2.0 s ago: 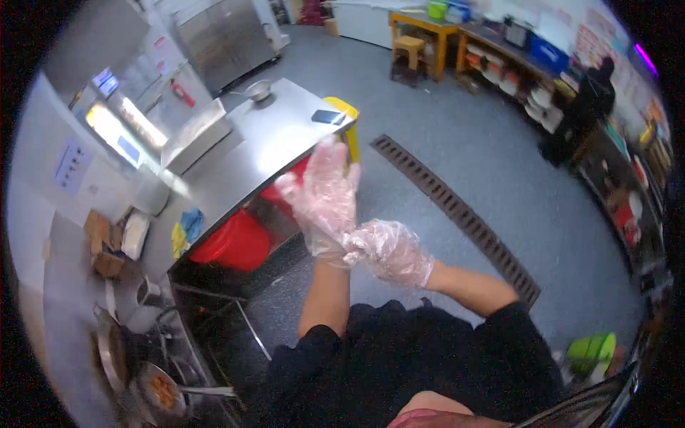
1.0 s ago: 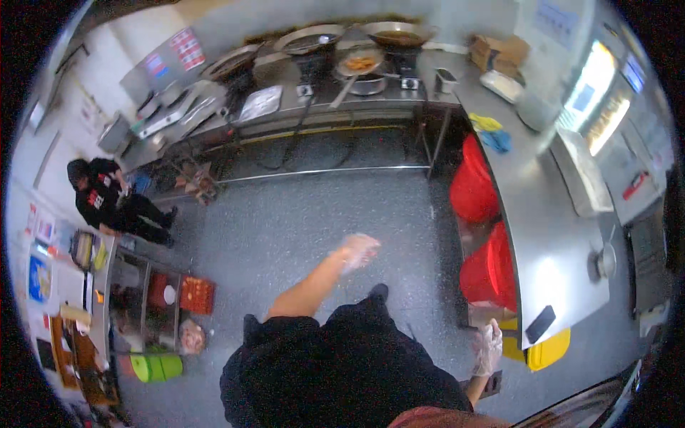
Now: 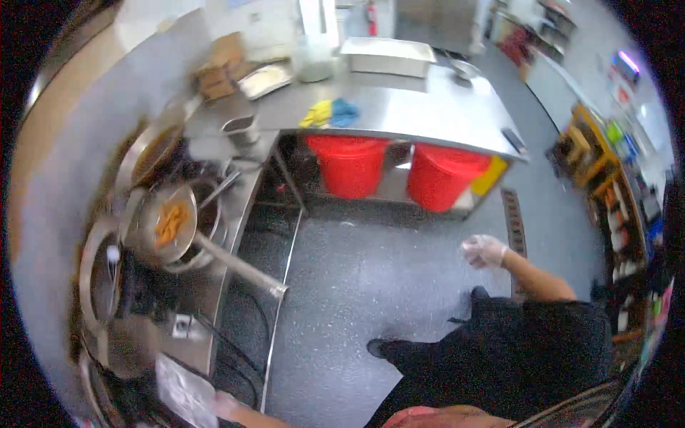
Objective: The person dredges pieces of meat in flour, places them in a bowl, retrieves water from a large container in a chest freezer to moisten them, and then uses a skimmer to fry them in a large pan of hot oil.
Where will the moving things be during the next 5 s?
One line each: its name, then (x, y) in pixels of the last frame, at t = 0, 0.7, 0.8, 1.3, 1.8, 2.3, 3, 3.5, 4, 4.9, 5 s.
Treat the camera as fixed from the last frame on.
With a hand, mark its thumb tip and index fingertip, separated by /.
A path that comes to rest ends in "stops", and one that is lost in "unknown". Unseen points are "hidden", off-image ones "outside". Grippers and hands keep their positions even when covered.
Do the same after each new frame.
flour-dusted metal tray: (186, 393) (440, 264) (458, 217) (472, 116) (464, 102) stops
left hand: (216, 393)/(213, 396) (393, 328)/(390, 327) (411, 280)/(412, 279) (453, 133)/(457, 133) (494, 145)/(489, 149) (516, 169)/(516, 163) (525, 107)/(517, 108) (484, 64)/(479, 66) (426, 44)/(421, 48) (397, 82)/(399, 91) (395, 81)/(395, 89)
right hand: (467, 242)/(463, 248) (563, 242)/(561, 246) (570, 233)/(569, 237) (579, 211)/(576, 214) (588, 189)/(585, 193) (568, 109)/(565, 112) (525, 73)/(522, 78) (461, 50)/(456, 54) (408, 35)/(402, 40) (375, 60)/(380, 70) (377, 62)/(387, 69)

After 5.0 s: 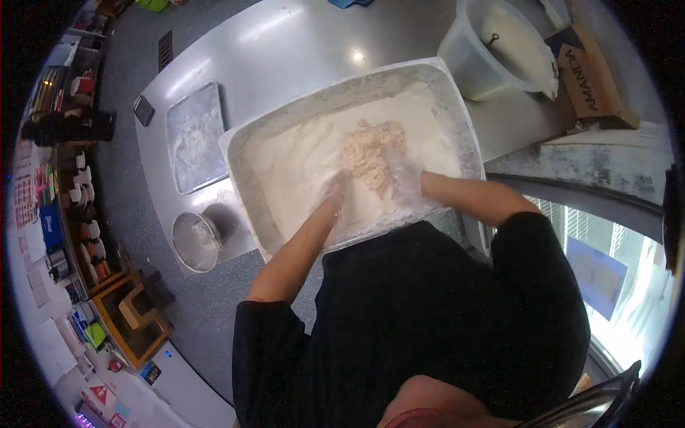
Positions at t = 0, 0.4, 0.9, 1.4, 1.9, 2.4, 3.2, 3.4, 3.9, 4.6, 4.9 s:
pile of meat pieces: (372, 154) (377, 138) (355, 144) (360, 144) (362, 157) (354, 150) (358, 167) (359, 175) (365, 173) (366, 155) (360, 150)
left hand: (348, 172)/(346, 171) (346, 156)/(332, 136) (355, 162)/(346, 141) (321, 141)/(318, 122) (309, 168)/(306, 157) (334, 172)/(328, 162) (335, 148)/(332, 140) (351, 154)/(348, 145) (300, 180)/(294, 175) (340, 170)/(341, 168) (350, 164)/(336, 152)
right hand: (388, 149)/(365, 163) (413, 141)/(405, 128) (363, 153)/(362, 136) (404, 123)/(393, 110) (408, 143)/(400, 129) (379, 154)/(373, 148) (357, 133)/(352, 132) (350, 143)/(348, 142) (407, 133)/(400, 117) (376, 149)/(375, 146) (372, 166)/(371, 138)

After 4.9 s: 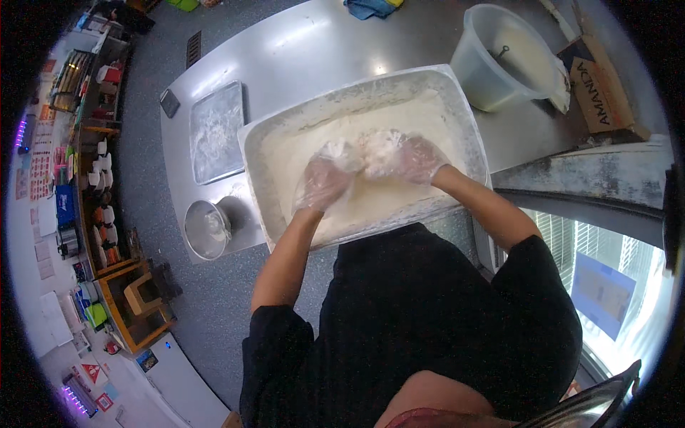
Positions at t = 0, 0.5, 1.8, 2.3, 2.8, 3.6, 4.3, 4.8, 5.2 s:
pile of meat pieces: (368, 152) (377, 173) (367, 154) (363, 132) (362, 160) (347, 139) (373, 155) (372, 158) (381, 175)
left hand: (358, 165)/(345, 153) (351, 156)/(353, 149) (329, 161)/(326, 155) (338, 156)/(331, 139) (346, 167)/(343, 155) (332, 142)/(326, 121) (370, 168)/(371, 153) (358, 161)/(352, 140) (360, 152)/(360, 141)
right hand: (378, 166)/(379, 141) (375, 149)/(372, 146) (402, 142)/(406, 142) (378, 140)/(377, 124) (358, 164)/(366, 147) (356, 151)/(351, 129) (376, 162)/(369, 149) (392, 151)/(401, 138) (386, 153)/(387, 147)

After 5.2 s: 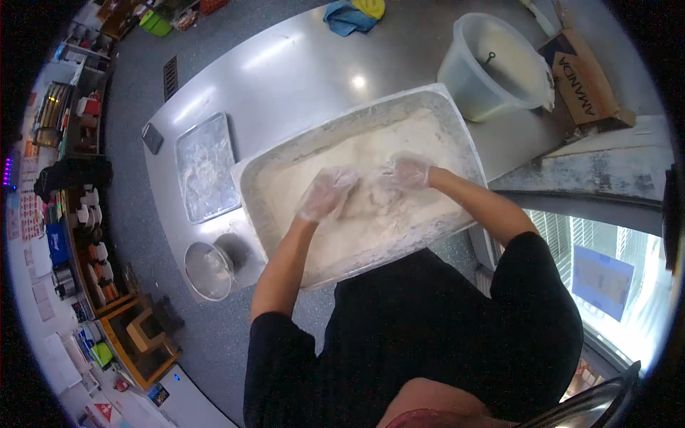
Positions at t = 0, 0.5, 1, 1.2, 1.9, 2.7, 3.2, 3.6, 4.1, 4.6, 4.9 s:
pile of meat pieces: (380, 196) (380, 188) (374, 188) (365, 172) (374, 192) (382, 201) (362, 175) (358, 184) (373, 179) (370, 178) (359, 181)
left hand: (359, 177)/(357, 165) (314, 195)/(307, 195) (362, 197)/(364, 188) (350, 189)/(348, 184) (350, 172)/(350, 163) (360, 205)/(364, 199) (341, 194)/(334, 195) (351, 195)/(336, 162) (360, 170)/(352, 149) (349, 164)/(349, 157) (333, 170)/(339, 162)
right hand: (383, 173)/(382, 167) (422, 158)/(424, 150) (374, 184)/(368, 189) (369, 174)/(374, 172) (376, 164)/(381, 158) (379, 191)/(375, 184) (384, 174)/(393, 164) (383, 174)/(380, 152) (376, 160)/(373, 149) (371, 151)/(369, 139) (359, 162)/(350, 158)

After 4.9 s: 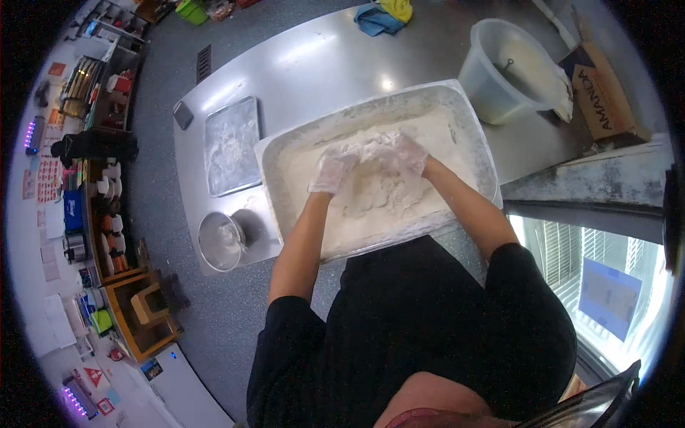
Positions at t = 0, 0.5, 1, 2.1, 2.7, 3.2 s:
pile of meat pieces: (377, 171) (378, 172) (380, 173) (387, 180) (395, 182) (387, 193)
left hand: (353, 158)/(360, 151) (372, 160)/(370, 155) (372, 155)/(373, 154) (383, 171)/(372, 166) (370, 166)/(367, 152) (359, 185)/(359, 176)
right hand: (377, 150)/(369, 146) (378, 155)/(371, 156) (377, 159)/(372, 159) (403, 174)/(408, 166) (393, 153)/(392, 149) (417, 178)/(399, 172)

